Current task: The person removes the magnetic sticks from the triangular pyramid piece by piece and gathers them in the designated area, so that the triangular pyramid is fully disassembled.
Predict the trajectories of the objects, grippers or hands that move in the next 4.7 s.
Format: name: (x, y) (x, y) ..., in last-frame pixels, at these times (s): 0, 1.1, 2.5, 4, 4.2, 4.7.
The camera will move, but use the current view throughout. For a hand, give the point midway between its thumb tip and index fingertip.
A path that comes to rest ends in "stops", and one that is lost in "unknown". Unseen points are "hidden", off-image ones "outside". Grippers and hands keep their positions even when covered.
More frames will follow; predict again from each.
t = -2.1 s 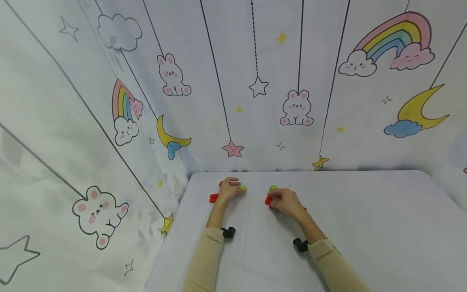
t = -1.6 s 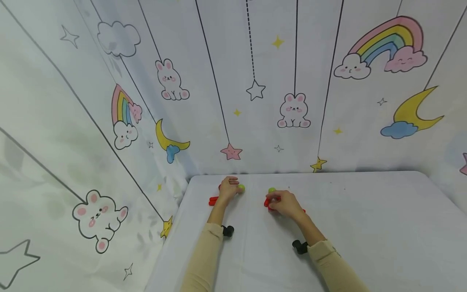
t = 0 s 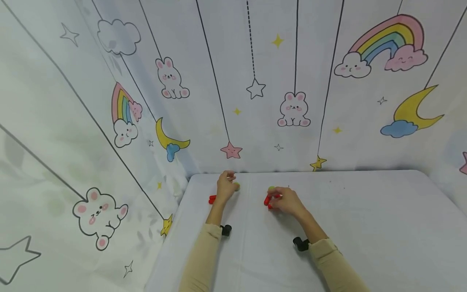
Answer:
red magnetic stick: hidden (274, 207) (273, 206) (225, 201) (219, 202) (215, 203)
left hand: (237, 180) (269, 195) (271, 200) (221, 196) (215, 197) (210, 200)
right hand: (272, 199) (285, 200) stops

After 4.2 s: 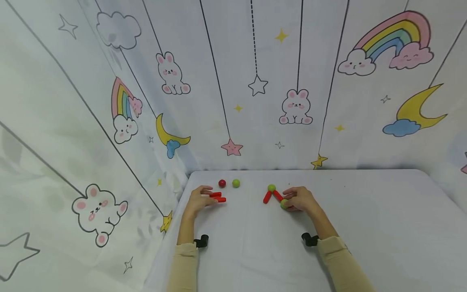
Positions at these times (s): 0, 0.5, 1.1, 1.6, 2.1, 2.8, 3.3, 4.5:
left hand: (215, 195) (210, 198) (209, 198) (208, 194) (208, 192) (220, 189) (259, 200) (275, 205)

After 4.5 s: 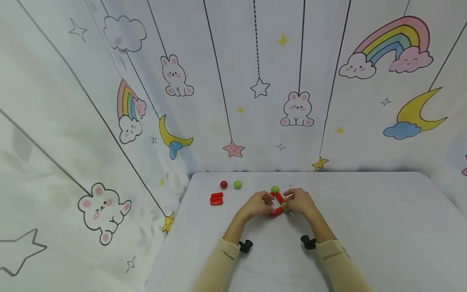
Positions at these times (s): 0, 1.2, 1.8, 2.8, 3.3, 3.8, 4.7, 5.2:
red magnetic stick: (277, 212) (276, 207) (271, 204) (244, 198) (229, 199) (220, 202) (215, 205) (216, 205)
left hand: (276, 206) (273, 201) (269, 198) (239, 193) (225, 193) (215, 196) (210, 200) (209, 200)

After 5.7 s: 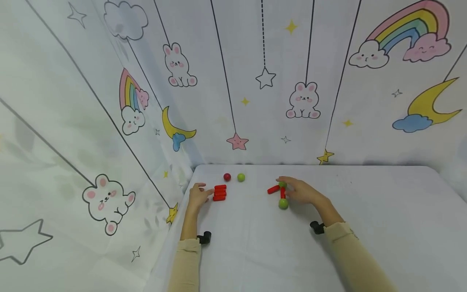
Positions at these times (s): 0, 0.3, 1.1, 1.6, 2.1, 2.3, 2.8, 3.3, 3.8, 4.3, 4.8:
green magnetic ball: (282, 184) (286, 186) (294, 203) hidden hidden hidden hidden hidden hidden hidden hidden
green magnetic ball: (283, 204) (283, 204) (272, 205) (270, 206) (268, 207) (268, 207) (266, 203) (266, 202) (265, 203) (252, 196) (255, 182)
red magnetic stick: (283, 193) (285, 195) (283, 204) (281, 205) (278, 206) (278, 206) (274, 204) (273, 203) (273, 204) (276, 205) (276, 206)
red magnetic stick: (274, 190) (276, 189) (287, 196) (285, 196) hidden hidden hidden hidden hidden hidden hidden
left hand: (210, 188) (208, 184) (217, 179) (239, 182) (261, 195) (263, 196) (267, 198) (268, 197) (266, 199) (254, 192) (257, 179)
right hand: (284, 188) (287, 186) (295, 196) (285, 196) (278, 198) (279, 199) (276, 198) (275, 200) stops

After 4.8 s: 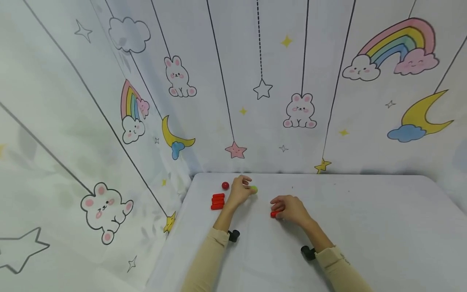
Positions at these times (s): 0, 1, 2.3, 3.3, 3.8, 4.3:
left hand: (255, 186) (254, 181) (256, 183) (273, 208) stops
right hand: (275, 211) (275, 214) (290, 212) (286, 209) stops

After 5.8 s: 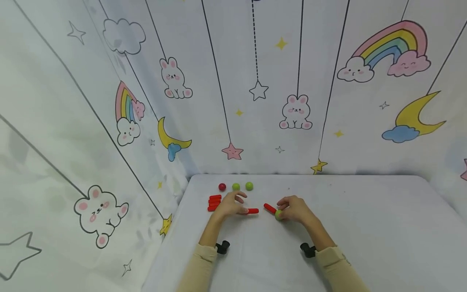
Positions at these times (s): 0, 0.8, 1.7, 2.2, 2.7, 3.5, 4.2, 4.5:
red magnetic stick: (252, 211) (224, 205) (214, 210) stops
left hand: (248, 205) (220, 199) (208, 204) (208, 206) (206, 207) (211, 196) (243, 200) (254, 206)

